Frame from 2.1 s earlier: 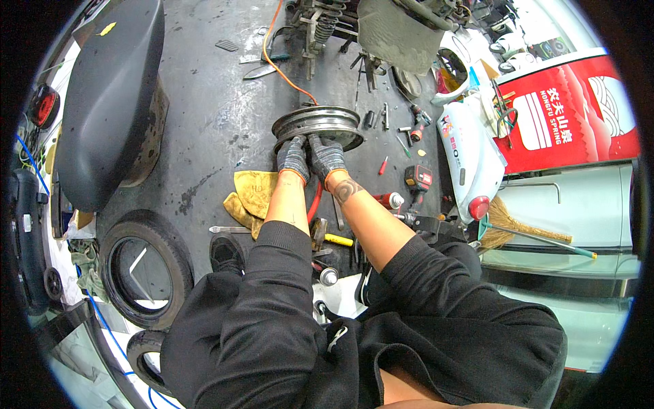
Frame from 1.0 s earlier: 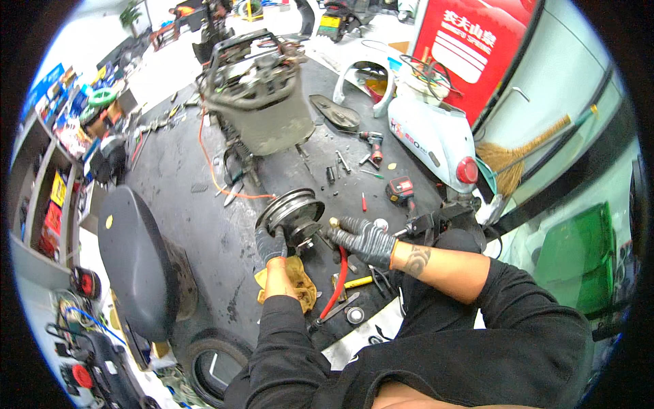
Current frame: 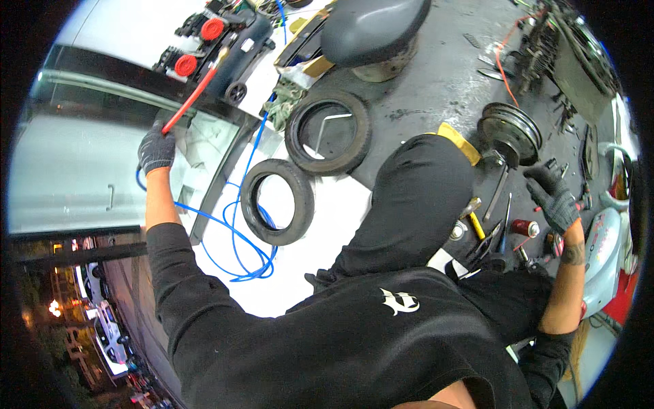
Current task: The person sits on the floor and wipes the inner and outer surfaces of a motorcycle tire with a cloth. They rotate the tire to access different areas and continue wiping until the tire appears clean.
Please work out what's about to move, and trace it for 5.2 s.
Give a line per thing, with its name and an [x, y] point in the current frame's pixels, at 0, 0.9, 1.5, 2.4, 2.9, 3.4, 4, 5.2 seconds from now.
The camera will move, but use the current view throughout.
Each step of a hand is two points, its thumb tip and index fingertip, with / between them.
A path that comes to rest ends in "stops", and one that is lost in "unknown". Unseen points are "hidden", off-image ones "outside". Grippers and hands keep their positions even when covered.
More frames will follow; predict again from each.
black motorcycle tire: [277, 201] [263, 193] outside [421, 118] [422, 106] [424, 109] [406, 113] [407, 117]
green cloth rag: [283, 105] [283, 105] [283, 105] [283, 105] [283, 105] [285, 105] [343, 71] [429, 175]
red air nozzle with blue hose: [190, 100] [228, 169] [228, 169] [228, 169] [228, 169] [228, 169] hidden hidden
left hand: [173, 130]/[165, 125] [292, 188]/[265, 173] unknown
right hand: [533, 187]/[531, 178] [553, 219]/[551, 216] [533, 191]/[534, 177] [474, 165]/[484, 149] [447, 142]/[475, 109] [451, 153]/[480, 117] [440, 115]/[458, 109] [437, 161]/[439, 158]

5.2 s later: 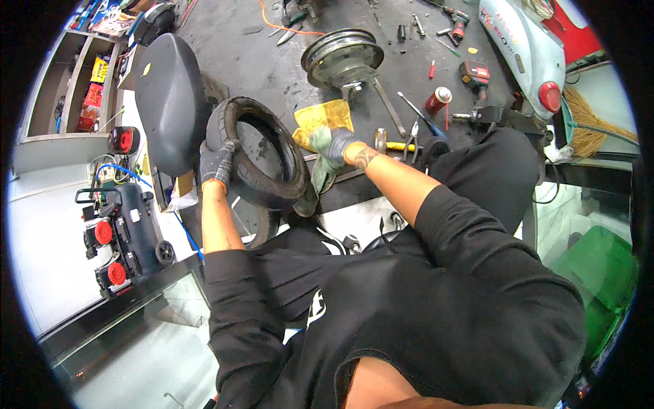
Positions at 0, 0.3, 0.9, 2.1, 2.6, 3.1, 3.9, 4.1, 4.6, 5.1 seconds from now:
black motorcycle tire: [257, 153] [254, 173] [247, 176] [253, 170] [252, 175] [253, 173] [252, 165] stops
green cloth rag: [321, 167] [324, 183] [242, 144] [223, 125] [291, 177] [277, 157] [291, 201] [269, 204] [287, 166] [240, 174]
left hand: [234, 141]/[203, 140] [223, 159]/[199, 160] [198, 155]/[203, 154] [207, 167]/[196, 170] [203, 170]/[200, 176] [205, 167]/[199, 174] [213, 153]/[198, 158] [213, 154]/[200, 159] [210, 165]/[198, 169] [209, 167]/[200, 167]
right hand: [318, 148]/[319, 142] [327, 177]/[321, 171] [245, 172]/[240, 159] [218, 141]/[228, 130] [288, 167]/[290, 166] [278, 160]/[283, 151] [288, 204]/[294, 202] [275, 209]/[283, 209] [286, 184]/[289, 172] [226, 156]/[229, 159]

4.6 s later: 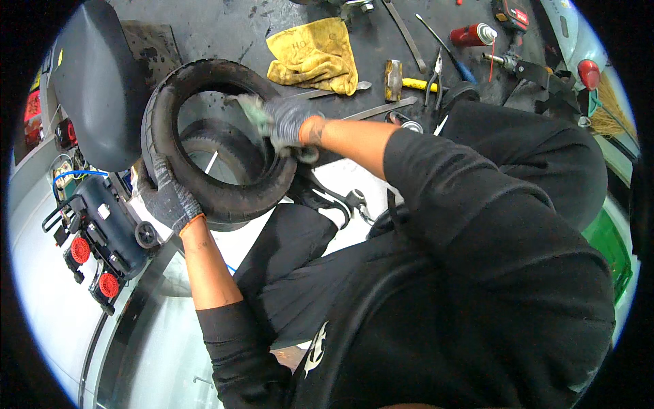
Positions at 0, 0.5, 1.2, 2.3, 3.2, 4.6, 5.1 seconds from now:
black motorcycle tire: [221, 139] [221, 134] [221, 156] [77, 215] [69, 122] [106, 9] outside
green cloth rag: [268, 123] [201, 166] [271, 96] outside outside outside hidden
left hand: [157, 156]/[146, 159] [157, 156]/[147, 155] [162, 196]/[165, 189] [110, 332]/[89, 290] [93, 304]/[73, 257] [71, 240]/[62, 173] [73, 227]/[73, 148]
right hand: [268, 139]/[269, 122] [176, 136]/[183, 132] [258, 83]/[273, 74] outside unknown

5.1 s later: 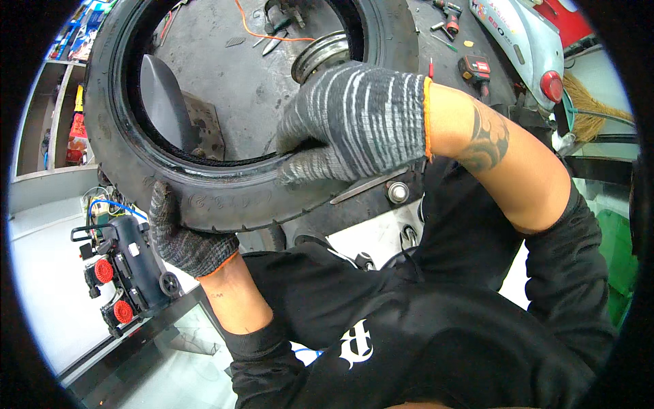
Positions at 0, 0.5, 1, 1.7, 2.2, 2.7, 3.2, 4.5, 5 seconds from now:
black motorcycle tire: [250, 82] [258, 89] [279, 103] [287, 108] [295, 116] [284, 77] [290, 92] [248, 105] [316, 107]
green cloth rag: hidden hidden hidden hidden hidden hidden hidden [377, 2] [377, 93]
left hand: [154, 196]/[167, 155] [152, 195]/[165, 153] [160, 179]/[176, 149] [161, 182]/[178, 150] [162, 186]/[176, 151] [189, 196]/[192, 156] [176, 194]/[173, 157] [196, 181]/[170, 168] [264, 155]/[216, 122]
right hand: [312, 159]/[308, 136] [276, 173]/[298, 148] [308, 149]/[314, 131] [322, 145]/[312, 126] [344, 134]/[323, 115] [335, 185]/[328, 181] [331, 146]/[321, 133] outside [256, 95]/[245, 64]

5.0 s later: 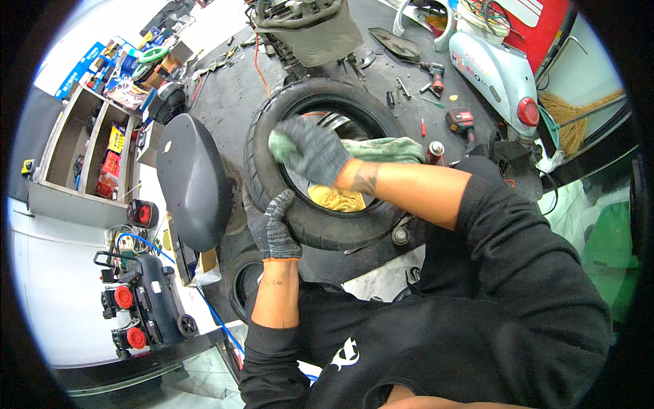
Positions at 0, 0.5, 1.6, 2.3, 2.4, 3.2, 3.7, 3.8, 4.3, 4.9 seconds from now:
black motorcycle tire: [327, 164] [316, 179] [307, 168] [297, 179] [297, 177] [317, 148] [320, 134] [323, 139] [286, 163] [315, 171]
green cloth rag: [368, 150] [378, 166] [380, 164] [354, 209] [354, 207] [300, 183] [379, 138] [378, 127] [409, 87] [387, 150]
left hand: [292, 195]/[255, 173] [247, 200]/[246, 190] [224, 220]/[234, 201] [224, 220]/[227, 205] [226, 218]/[226, 203] [373, 226]/[320, 198] [218, 213]/[241, 189] [215, 218]/[240, 190] [226, 214]/[225, 197] [231, 203]/[245, 185]
right hand: [286, 155]/[279, 132] [281, 210]/[276, 200] [259, 214]/[255, 201] [340, 215]/[342, 204] [343, 208]/[344, 198] [307, 93]/[287, 113] [407, 52]/[385, 52] [411, 52]/[390, 54] [431, 37]/[404, 41] [304, 222]/[290, 214]

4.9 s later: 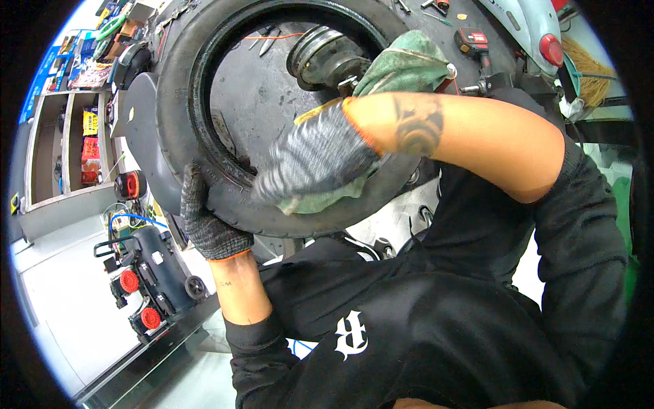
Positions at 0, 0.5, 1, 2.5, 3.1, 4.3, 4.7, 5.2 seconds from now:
black motorcycle tire: [291, 107] [276, 107] [276, 100] [282, 98] [308, 116] [322, 102] [325, 112] [317, 113]
green cloth rag: [393, 74] [352, 84] [356, 87] [352, 83] [275, 164] [393, 93] [348, 79] [315, 75]
left hand: [187, 175]/[203, 145] [178, 175]/[195, 146] [181, 170]/[194, 144] [194, 172]/[209, 142] [192, 185]/[210, 147] [233, 162]/[244, 139] [244, 171]/[248, 146] [239, 177]/[248, 151]
right hand: [277, 192]/[258, 180] [323, 170]/[284, 163] [320, 175]/[320, 151] [262, 177]/[251, 163] [279, 197]/[276, 163] [241, 123]/[225, 106] [254, 110]/[244, 81] [271, 33]/[282, 29]

